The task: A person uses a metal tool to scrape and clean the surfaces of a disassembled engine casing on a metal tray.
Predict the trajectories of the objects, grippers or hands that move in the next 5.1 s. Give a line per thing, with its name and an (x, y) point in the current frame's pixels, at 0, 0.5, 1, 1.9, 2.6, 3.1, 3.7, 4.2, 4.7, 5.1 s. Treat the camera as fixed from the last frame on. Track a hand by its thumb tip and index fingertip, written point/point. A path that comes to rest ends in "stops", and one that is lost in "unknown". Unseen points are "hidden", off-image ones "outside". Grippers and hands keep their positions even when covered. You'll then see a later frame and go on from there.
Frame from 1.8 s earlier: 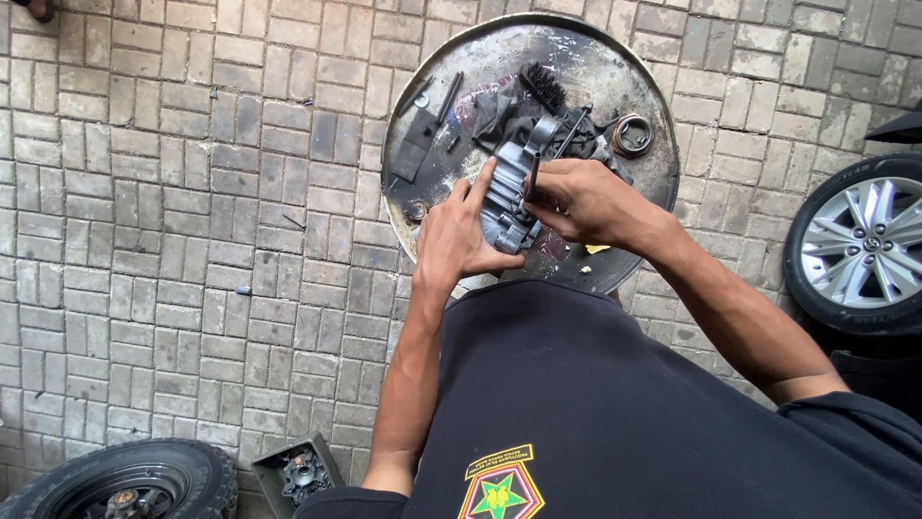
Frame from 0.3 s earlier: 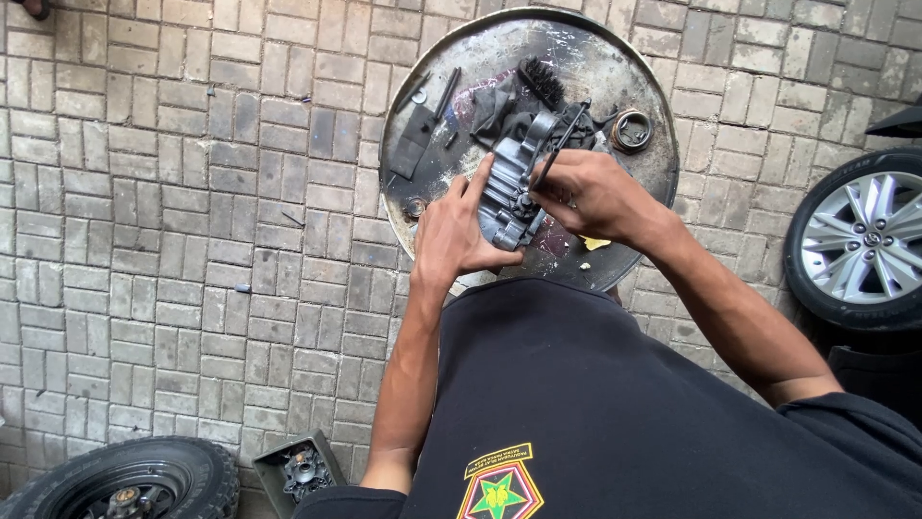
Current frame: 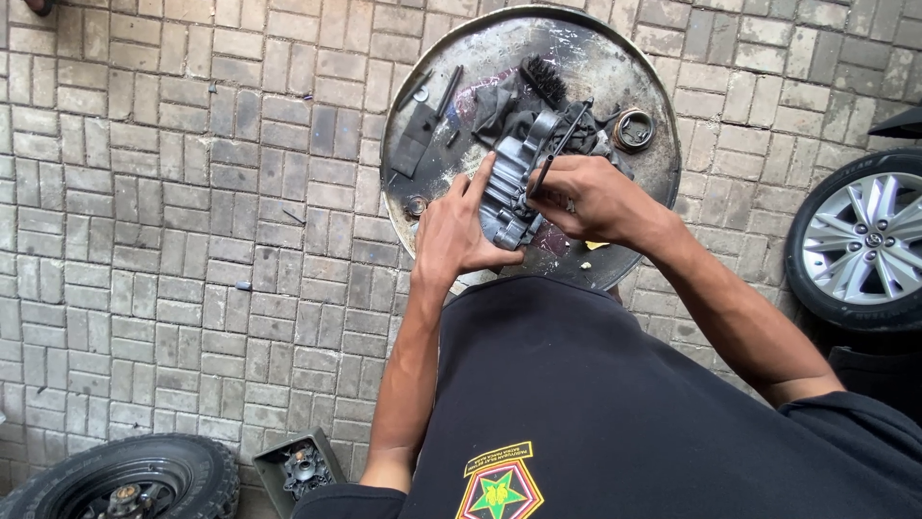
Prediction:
thin metal scraping tool: (546, 163) (551, 156) (545, 157) (550, 169) (562, 148) (565, 150) (579, 144) (628, 114) (590, 173) (581, 207)
left hand: (536, 258)/(489, 149) (530, 255)/(489, 149) (533, 255)/(489, 148) (527, 254)/(489, 149) (526, 255)/(489, 150) (524, 254)/(491, 147) (529, 254)/(491, 149) (523, 255)/(491, 149) (510, 256)/(480, 154) (506, 246)/(461, 152)
right hand: (532, 203)/(530, 199) (536, 191)/(534, 189) (533, 194)/(531, 192) (525, 202)/(519, 194) (528, 188)/(522, 186) (521, 195)/(521, 193) (530, 188)/(534, 190) (560, 168)/(568, 172) (576, 181)/(582, 188) (547, 94)/(559, 80)

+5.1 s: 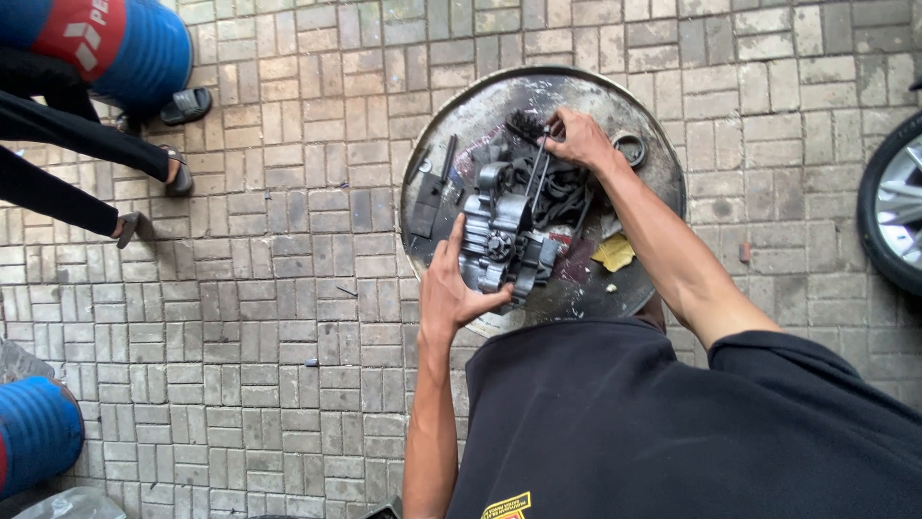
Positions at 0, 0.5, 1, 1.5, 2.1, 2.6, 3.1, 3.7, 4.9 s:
silver finned engine casing: (500, 235) (504, 236) (506, 230) (520, 223) (513, 229) (516, 221) (513, 224) (507, 222) (497, 223)
black bristle brush: (532, 131) (575, 91) (603, 114) (549, 171) (545, 211) (573, 187) (561, 193) (551, 209) (527, 195)
left hand: (514, 285)/(458, 210) (517, 289)/(462, 214) (531, 280)/(463, 211) (559, 268)/(477, 205) (560, 278)/(484, 207) (562, 276)/(479, 211) (563, 277)/(480, 212) (558, 268)/(474, 210) (548, 262)/(462, 213)
right hand: (538, 141)/(547, 126) (571, 104)/(584, 96) (603, 110)/(607, 79) (541, 143)/(557, 170) (518, 211)/(535, 209) (538, 176)/(565, 185) (522, 185)/(532, 182) (511, 202)/(519, 196) (490, 188)/(497, 182)

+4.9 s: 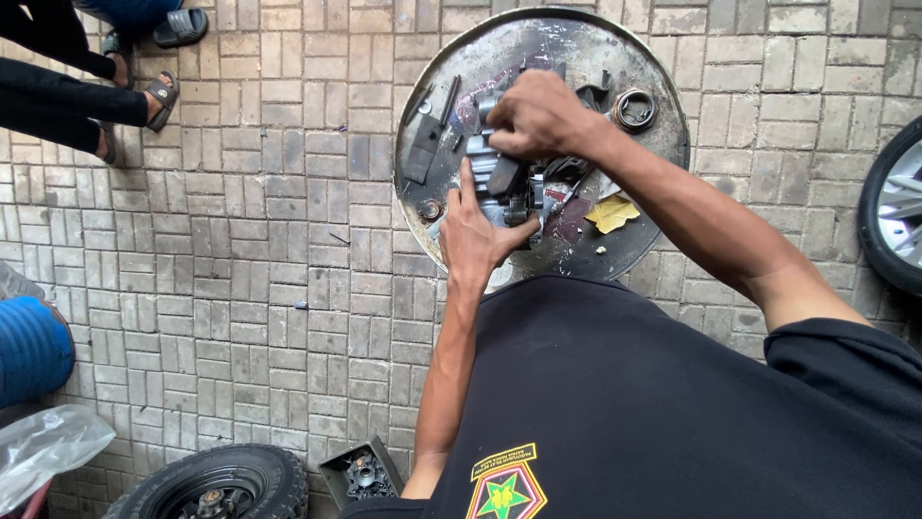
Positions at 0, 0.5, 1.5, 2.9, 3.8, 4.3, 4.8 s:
silver finned engine casing: (493, 170) (502, 165) (512, 164) (510, 163) (498, 164) stops
black bristle brush: (524, 137) (541, 140) (567, 105) (558, 128) (548, 156) (532, 160) (535, 147)
left hand: (541, 214)/(458, 157) (558, 219)/(469, 152) (559, 219)/(477, 152) (557, 223)/(476, 152) (545, 220)/(464, 155) stops
right hand: (489, 132)/(497, 128) (507, 139)/(520, 145) (528, 101)/(552, 111) (524, 119)/(525, 122) (522, 156)/(542, 159) (497, 161)/(499, 158) (507, 144)/(525, 153)

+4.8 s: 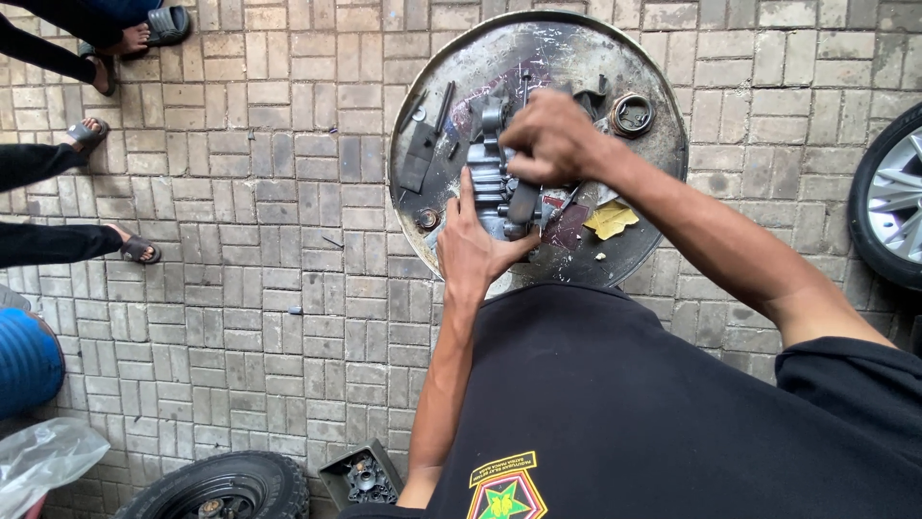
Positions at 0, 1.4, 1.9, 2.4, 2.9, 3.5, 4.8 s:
thin metal scraping tool: (569, 199) (569, 199) (569, 199) (569, 199) (569, 199) (569, 199) (585, 161)
black bristle brush: (536, 159) (546, 116) (549, 107) (535, 158) (545, 146) (576, 111) (547, 106)
left hand: (543, 230)/(457, 166) (534, 230)/(453, 169) (536, 230)/(458, 166) (542, 239)/(460, 166) (531, 236)/(453, 170) (532, 238)/(456, 176) (513, 246)/(448, 168)
right hand: (508, 157)/(526, 164) (522, 110)/(544, 115) (523, 106)/(547, 107) (504, 158)/(506, 160) (513, 145)/(520, 147) (567, 97)/(570, 105) (570, 164)/(571, 157)

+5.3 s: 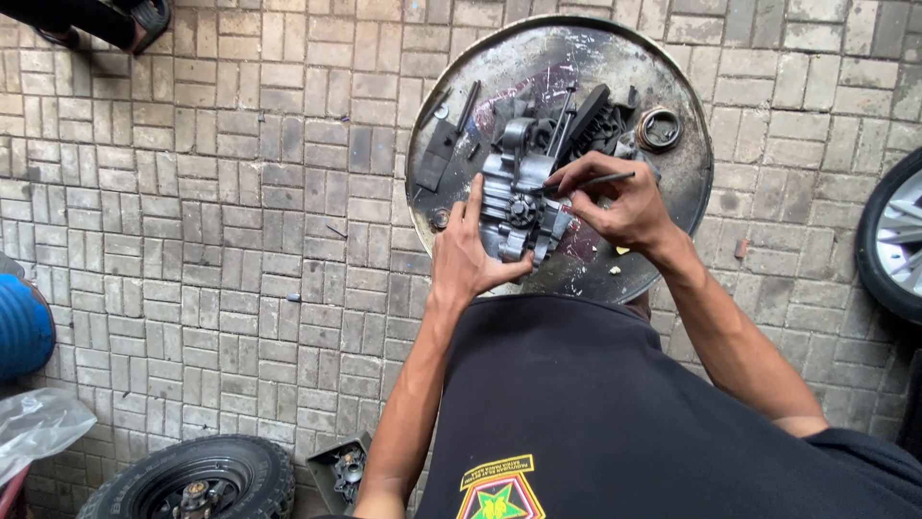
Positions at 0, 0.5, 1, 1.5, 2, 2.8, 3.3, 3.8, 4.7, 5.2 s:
silver finned engine casing: (519, 196) (520, 194) (516, 194) (517, 196) (523, 204) stops
thin metal scraping tool: (591, 180) (578, 168) (552, 170) (553, 167) (555, 161) (552, 164) (539, 176) (529, 168) (523, 168) (523, 174)
left hand: (534, 258)/(474, 172) (541, 257)/(478, 171) (541, 254)/(476, 167) (543, 259)/(478, 171) (550, 268)/(487, 178) (552, 269)/(489, 177) stops
right hand: (565, 194)/(559, 191) (556, 180)/(546, 179) (539, 183)/(530, 180) (541, 189)/(534, 184) (543, 192)/(540, 190) (541, 187)/(541, 185) (538, 204)/(531, 199) (533, 190)/(529, 191) (528, 194)/(524, 197) (530, 201)/(521, 202)

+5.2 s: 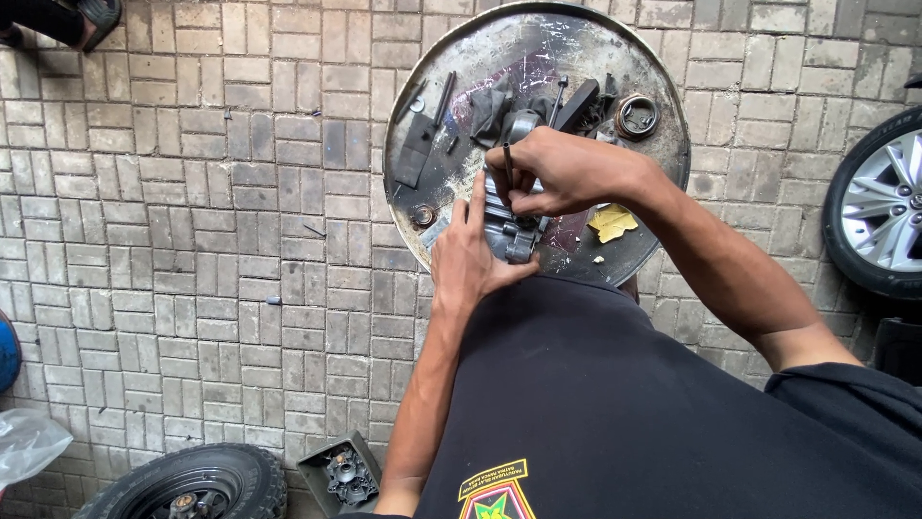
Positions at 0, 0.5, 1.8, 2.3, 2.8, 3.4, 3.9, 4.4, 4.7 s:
silver finned engine casing: (510, 206) (513, 207) (518, 178) (523, 173) (525, 171) (519, 177) (504, 182) (506, 202) (506, 212)
thin metal scraping tool: (509, 169) (511, 170) (584, 218) (579, 221) (569, 225) (589, 216) (585, 170) (524, 164) (502, 157)
left hand: (540, 260)/(476, 168) (544, 260)/(478, 167) (554, 243)/(476, 157) (558, 238)/(482, 155) (562, 237)/(483, 153) (550, 244)/(473, 156) (524, 242)/(458, 166) (527, 267)/(470, 179) (535, 272)/(471, 181)
right hand: (517, 197)/(507, 198) (520, 197)/(515, 197) (547, 216)/(543, 213) (547, 216)/(541, 215) (542, 223)/(538, 223) (555, 215)/(547, 213) (549, 177)/(540, 175) (509, 178)/(507, 178) (498, 174)/(494, 177)

